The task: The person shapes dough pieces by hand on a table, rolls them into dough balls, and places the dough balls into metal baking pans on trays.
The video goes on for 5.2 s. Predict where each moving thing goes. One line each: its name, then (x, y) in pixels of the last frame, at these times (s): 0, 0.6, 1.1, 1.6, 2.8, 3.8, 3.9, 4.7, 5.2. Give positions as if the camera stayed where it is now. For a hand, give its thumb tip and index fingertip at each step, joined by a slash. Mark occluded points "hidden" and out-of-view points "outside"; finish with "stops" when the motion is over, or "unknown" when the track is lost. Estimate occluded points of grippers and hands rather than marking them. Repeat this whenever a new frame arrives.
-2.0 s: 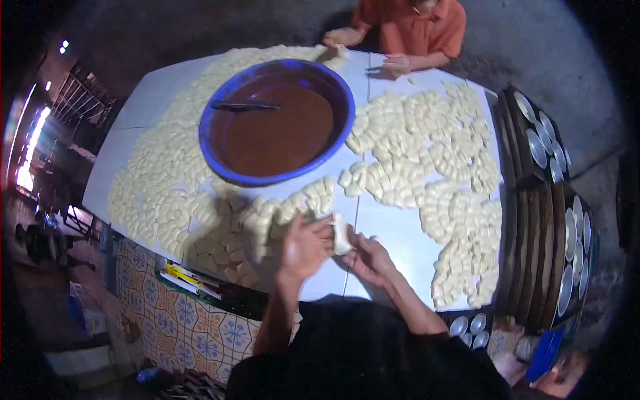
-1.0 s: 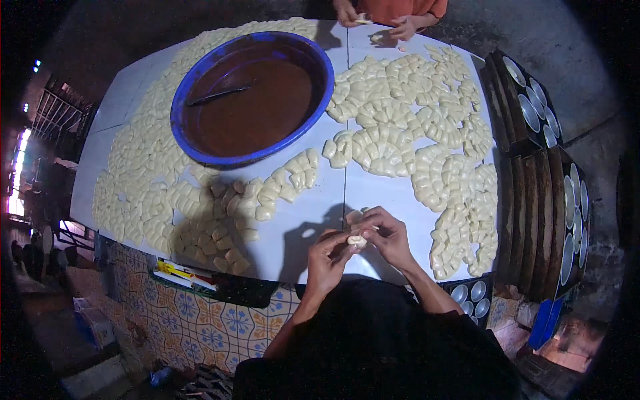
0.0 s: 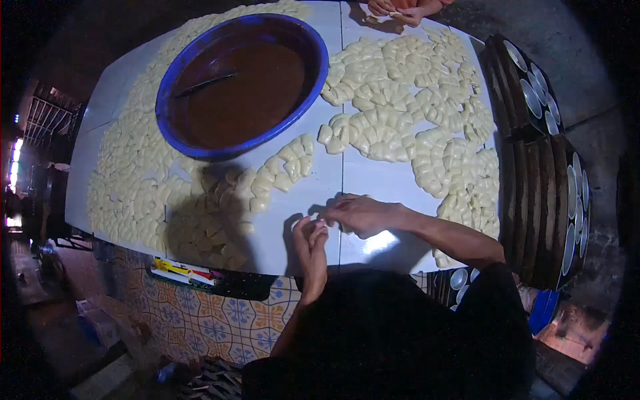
pale dough piece: hidden (361, 202) (584, 261) (581, 240) hidden hidden hidden hidden hidden
small dough balls: (346, 224) (375, 205) (582, 272) (581, 246) hidden hidden hidden hidden hidden
pale dough piece: hidden hidden hidden hidden (402, 213) (390, 235) stops
pale dough piece: hidden hidden hidden hidden (309, 156) (309, 156) (306, 166) (371, 227) (364, 259)
pale dough piece: hidden hidden hidden hidden hidden hidden hidden (304, 154) (292, 166)
left hand: (325, 231)/(308, 214) (339, 208)/(325, 192) (404, 231)/(405, 226) (374, 231)/(374, 226) (407, 227)/(398, 198) (293, 238)/(289, 232) (292, 223)/(286, 215) (359, 226)/(357, 219) (359, 261)/(353, 240)
right hand: (351, 227)/(321, 212) (357, 209)/(352, 194) (575, 258)/(581, 243) (565, 238)/(571, 224) (410, 215)/(408, 197) (319, 174)/(310, 161) (309, 171)/(303, 161) (373, 209)/(366, 194) (296, 173)/(288, 159)

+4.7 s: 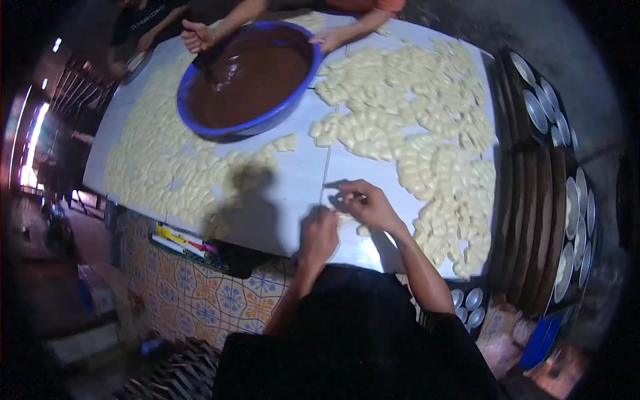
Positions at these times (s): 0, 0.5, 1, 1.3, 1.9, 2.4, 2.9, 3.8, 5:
pale dough piece: (340, 216) (331, 248) stops
pale dough piece: (285, 144) (278, 155) (359, 216) (425, 206) hidden hidden hidden hidden hidden
pale dough clump: hidden hidden hidden (264, 162) (268, 163) (286, 212) (274, 223) (315, 210) (330, 229)
left hand: (335, 218)/(334, 211) (329, 250)/(326, 230) (336, 217)/(344, 207) (293, 211)/(294, 202) (274, 215)/(257, 202) (292, 201)/(291, 198) (248, 216)/(259, 207) (275, 198)/(290, 197) (331, 238)/(330, 189)
right hand: (345, 200)/(340, 186) (284, 164)/(279, 152) (372, 221)/(371, 207) (443, 207)/(433, 196) (262, 154)/(255, 143) (396, 183)/(384, 174) (341, 220)/(336, 204) (368, 207)/(365, 198) (348, 219)/(346, 211)

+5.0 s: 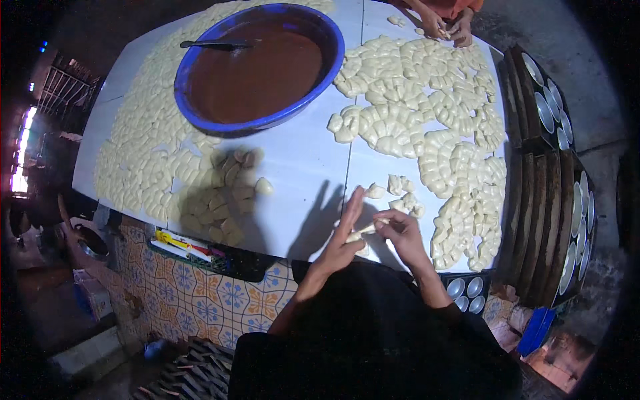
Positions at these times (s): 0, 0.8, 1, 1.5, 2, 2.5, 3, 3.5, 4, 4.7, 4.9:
pale dough piece: (263, 186) (266, 187) (299, 204) (337, 255) hidden hidden hidden hidden hidden hidden hidden
pale dough strip: hidden hidden (247, 194) (247, 194) (250, 186) (305, 218) (329, 211) (319, 211) (336, 220) (313, 202) (274, 220)
left hand: (361, 241)/(361, 190) (276, 187)/(262, 183) (312, 206)/(299, 190) (340, 254)/(335, 229) (259, 192)/(246, 176) (304, 218)/(299, 202) (304, 222)/(307, 209) (327, 221)/(320, 200) (327, 237)/(323, 228) (318, 217)/(301, 187) (286, 212)/(279, 194)
right hand: (378, 221)/(375, 212) (361, 229)/(355, 211) (360, 218)/(360, 195) (299, 179)/(295, 169) (306, 211)/(307, 205) (305, 214)/(301, 199) (357, 206)/(358, 201) (333, 200)/(327, 192) (366, 170)/(363, 180) (318, 215)/(313, 178) (367, 162)/(382, 136)

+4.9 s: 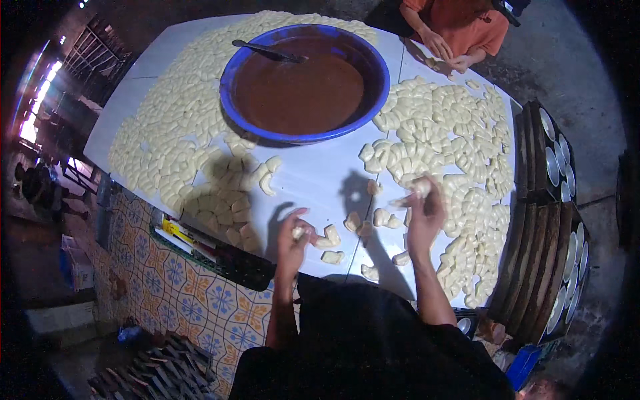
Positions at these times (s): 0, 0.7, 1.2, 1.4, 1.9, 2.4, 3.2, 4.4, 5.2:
pale dough piece: hidden hidden hidden hidden (380, 241) (312, 101) (351, 152) (377, 250) (371, 271)
left hand: (312, 227)/(307, 209) (302, 224)/(291, 202) (313, 232)/(314, 231) (323, 230)/(316, 213) (369, 237)/(375, 232) (334, 88)/(319, 102) (346, 125)/(350, 142) (377, 252)/(374, 247) (367, 272)/(379, 256)
right hand: (398, 195)/(414, 173) (346, 238)/(333, 225) (397, 232)/(402, 212) (426, 226)/(429, 201) (377, 240)/(367, 216) (377, 233)/(374, 194) (383, 210)/(379, 193) (381, 251)/(381, 241) (399, 261)/(402, 249)

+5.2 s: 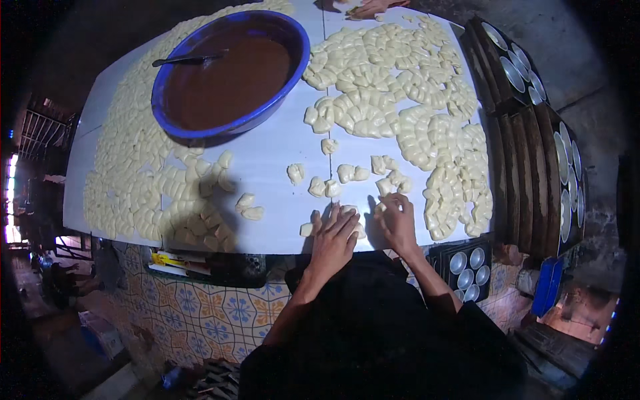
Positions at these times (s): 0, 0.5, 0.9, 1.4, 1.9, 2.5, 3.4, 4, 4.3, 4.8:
pale dough piece: (355, 230) (349, 218) stops
pale dough piece: (380, 210) (352, 215) (353, 166) (267, 92) (333, 170) (352, 216) (348, 203) stops
pale dough piece: (346, 173) (346, 173) (346, 173) (346, 173) (346, 173) (346, 173) (347, 173) (350, 188) (337, 134) (266, 101)
left hand: (351, 232)/(356, 213) (347, 215)/(344, 208) (281, 171)/(327, 149) (269, 84)/(260, 98) (335, 184)/(327, 160) (358, 222)/(350, 220) (336, 206)/(333, 192) (338, 188)/(340, 182) (257, 122)/(318, 106) (265, 70)/(271, 96)
right hand: (381, 211)/(379, 198) (355, 205)/(351, 197) (351, 200)/(340, 154) (341, 176)/(336, 147) (344, 186)/(337, 168) (354, 218)/(349, 204) (362, 181)/(355, 170) (346, 189)/(325, 175) (350, 179)/(333, 150) (364, 152)/(364, 140)

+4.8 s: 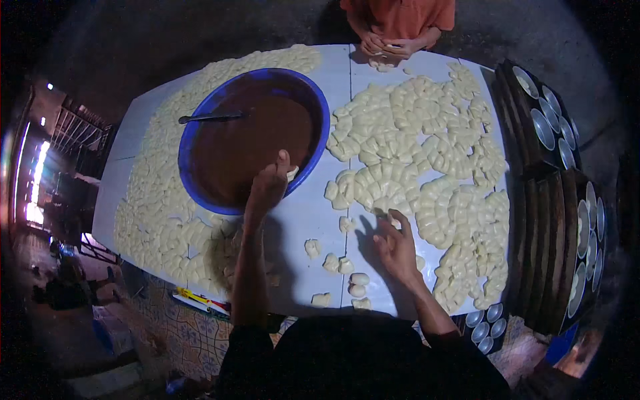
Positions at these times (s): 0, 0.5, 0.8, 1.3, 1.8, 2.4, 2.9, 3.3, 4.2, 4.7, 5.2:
pale dough piece: (291, 174) (347, 248) (353, 274) (354, 300) (354, 286) (366, 266) hidden hidden hidden hidden hidden
pale dough piece: (345, 265) (345, 265) (345, 265) (345, 265) (345, 265) (345, 265) (343, 259) (337, 284) (282, 184) (328, 236) (351, 286)
left hand: (289, 147)/(297, 167) (349, 254)/(347, 242) (351, 272)/(353, 258) (357, 293)/(357, 288) (361, 287)/(349, 271) (325, 286)/(314, 269) (313, 277)/(312, 273) (340, 280)/(335, 266) (285, 143)/(288, 173) (322, 236)/(322, 221) (350, 277)/(349, 273)
right hand: (379, 235)/(382, 221) (359, 250)/(355, 244) (364, 284)/(360, 276) (357, 297)/(355, 288) (364, 280)/(363, 276) (363, 274)/(359, 260) (347, 266)/(340, 254) (339, 279)/(335, 262) (335, 272)/(343, 222) (344, 243)/(341, 237) (352, 285)/(347, 276)

